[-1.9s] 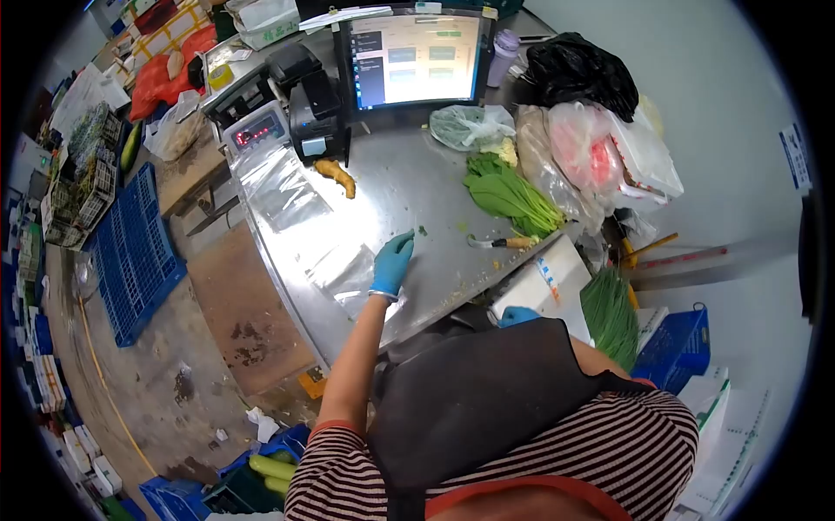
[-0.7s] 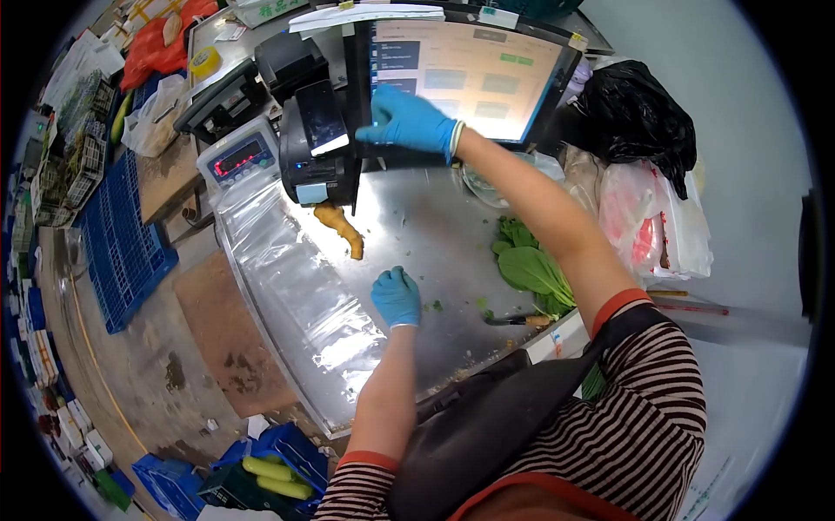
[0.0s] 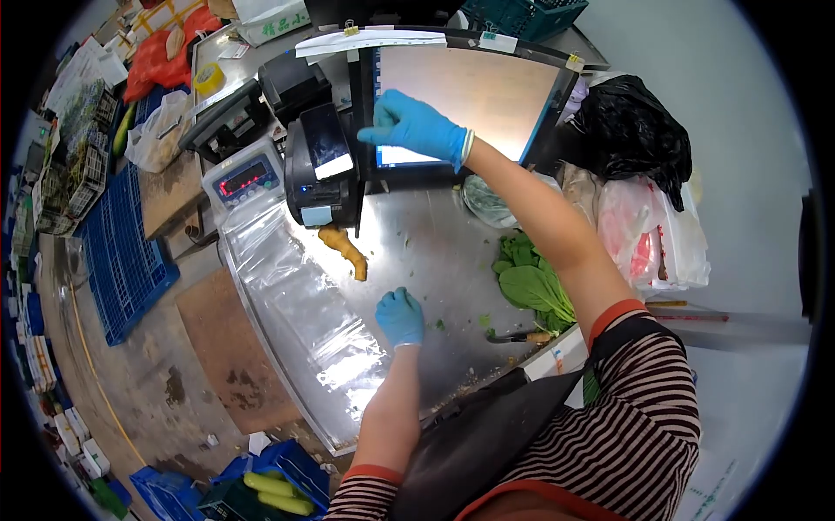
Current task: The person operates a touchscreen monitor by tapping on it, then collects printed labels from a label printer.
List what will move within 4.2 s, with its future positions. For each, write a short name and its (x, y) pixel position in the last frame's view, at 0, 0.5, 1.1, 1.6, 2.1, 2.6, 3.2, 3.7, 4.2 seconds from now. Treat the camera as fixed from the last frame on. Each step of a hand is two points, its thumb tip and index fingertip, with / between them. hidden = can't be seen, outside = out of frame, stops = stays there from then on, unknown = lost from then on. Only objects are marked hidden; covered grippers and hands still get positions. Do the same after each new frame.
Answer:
right hand: (359, 139)/(390, 129) (364, 134)/(398, 128) (371, 162)/(399, 153) (384, 123)/(411, 122) (406, 177)/(428, 170) (428, 165)/(447, 159) (426, 136)/(451, 131) (525, 93)/(544, 105) (496, 153)/(513, 153)

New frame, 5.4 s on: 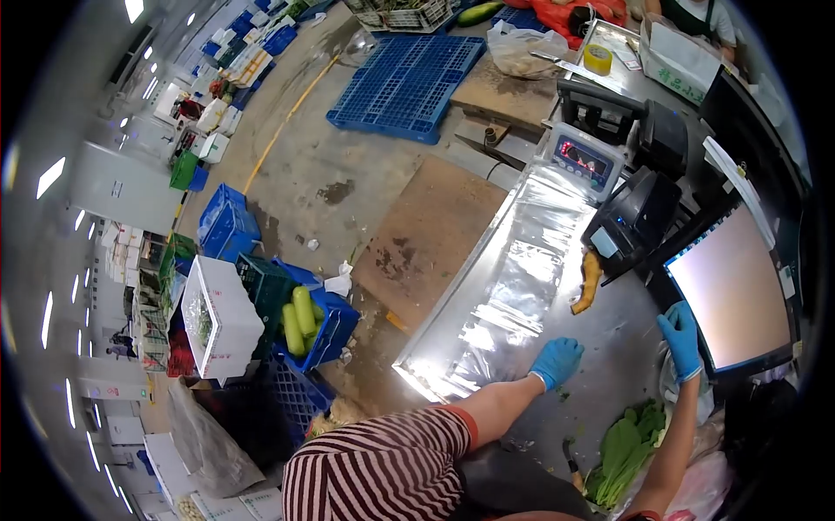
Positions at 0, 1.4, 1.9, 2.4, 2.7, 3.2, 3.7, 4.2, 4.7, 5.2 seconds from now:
right hand: (660, 319)/(671, 327) (660, 299)/(672, 306) (668, 280)/(680, 290) (684, 282)/(699, 290) (663, 287)/(676, 292) (664, 283)/(678, 290) (670, 281)/(681, 289) (683, 278)/(699, 287) (666, 281)/(677, 291) (689, 269)/(702, 280)

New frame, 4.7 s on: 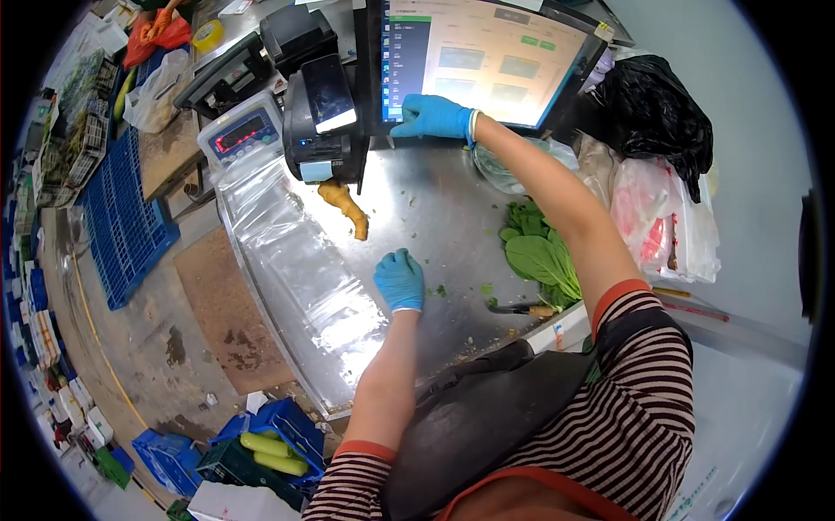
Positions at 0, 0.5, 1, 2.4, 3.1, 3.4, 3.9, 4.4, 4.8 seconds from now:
right hand: (391, 134)/(415, 124) (396, 102)/(423, 93) (383, 127)/(411, 115) (466, 86)/(491, 88) (447, 126)/(468, 126) (483, 98)/(502, 103) (456, 123)/(476, 119) (474, 139)/(490, 138) (461, 242)/(478, 234)

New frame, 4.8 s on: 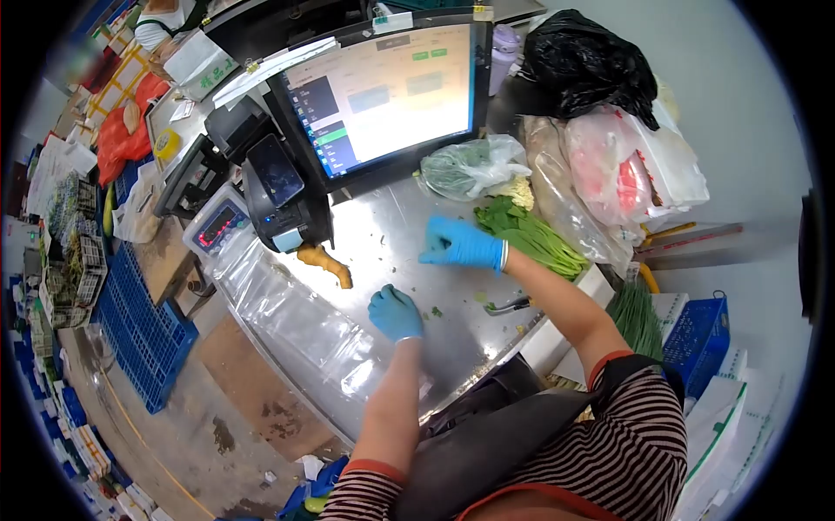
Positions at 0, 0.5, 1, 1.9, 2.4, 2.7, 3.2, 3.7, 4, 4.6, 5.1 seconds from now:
right hand: (422, 261)/(439, 248) (490, 299)/(509, 286) (453, 246)/(468, 233) (388, 138)/(411, 124) (383, 142)/(406, 129) (353, 135)/(375, 124) (410, 165)/(427, 159) (410, 156)/(428, 150) (412, 163)/(428, 156) (408, 178)/(425, 168) (391, 161)/(411, 149)

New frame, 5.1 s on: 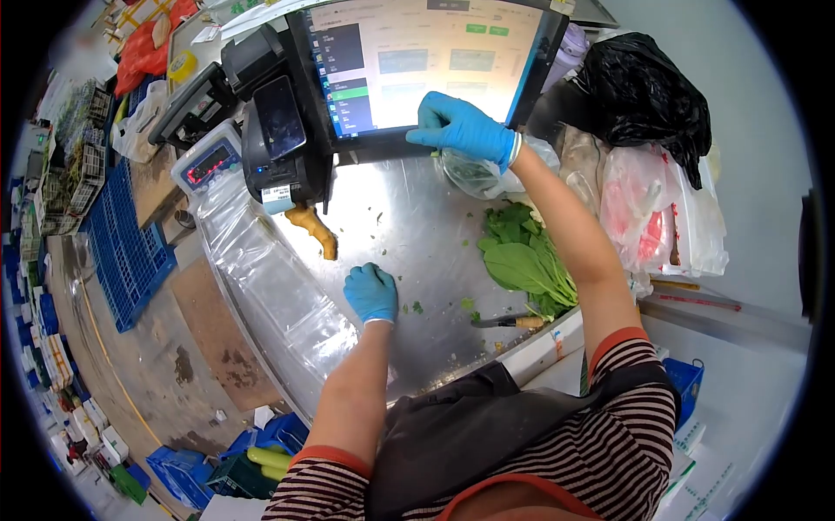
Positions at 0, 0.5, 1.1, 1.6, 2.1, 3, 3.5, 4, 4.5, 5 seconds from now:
right hand: (409, 140)/(436, 131) (415, 113)/(442, 107) (378, 105)/(408, 97) (399, 153)/(422, 146) (432, 145)/(453, 142) (418, 166)/(442, 162) (412, 135)/(438, 129) (408, 117)/(435, 112) (392, 111)/(420, 104) (381, 133)/(404, 124)

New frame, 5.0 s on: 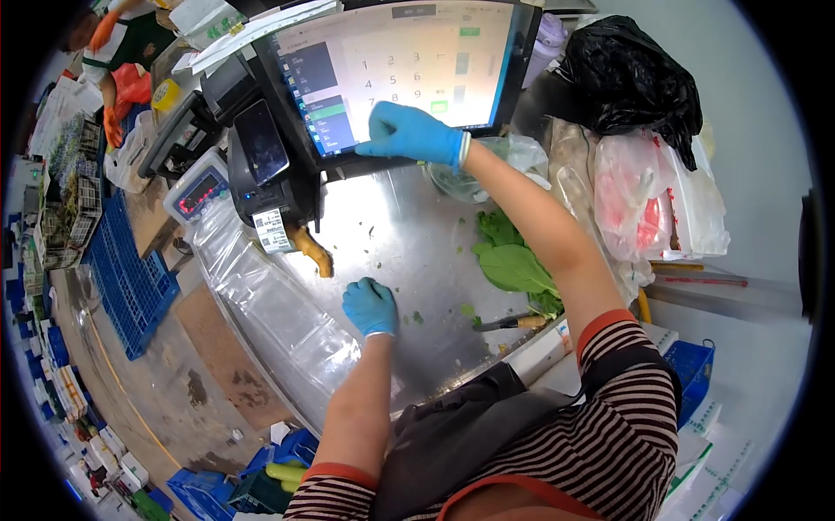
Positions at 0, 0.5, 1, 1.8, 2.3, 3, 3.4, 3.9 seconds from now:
right hand: (359, 151)/(382, 138) (411, 147)/(432, 144) (392, 179)/(413, 171) (381, 159)/(407, 148) (373, 129)/(400, 120) (333, 113)/(361, 105) (396, 160)/(416, 154) (411, 158)/(433, 153)

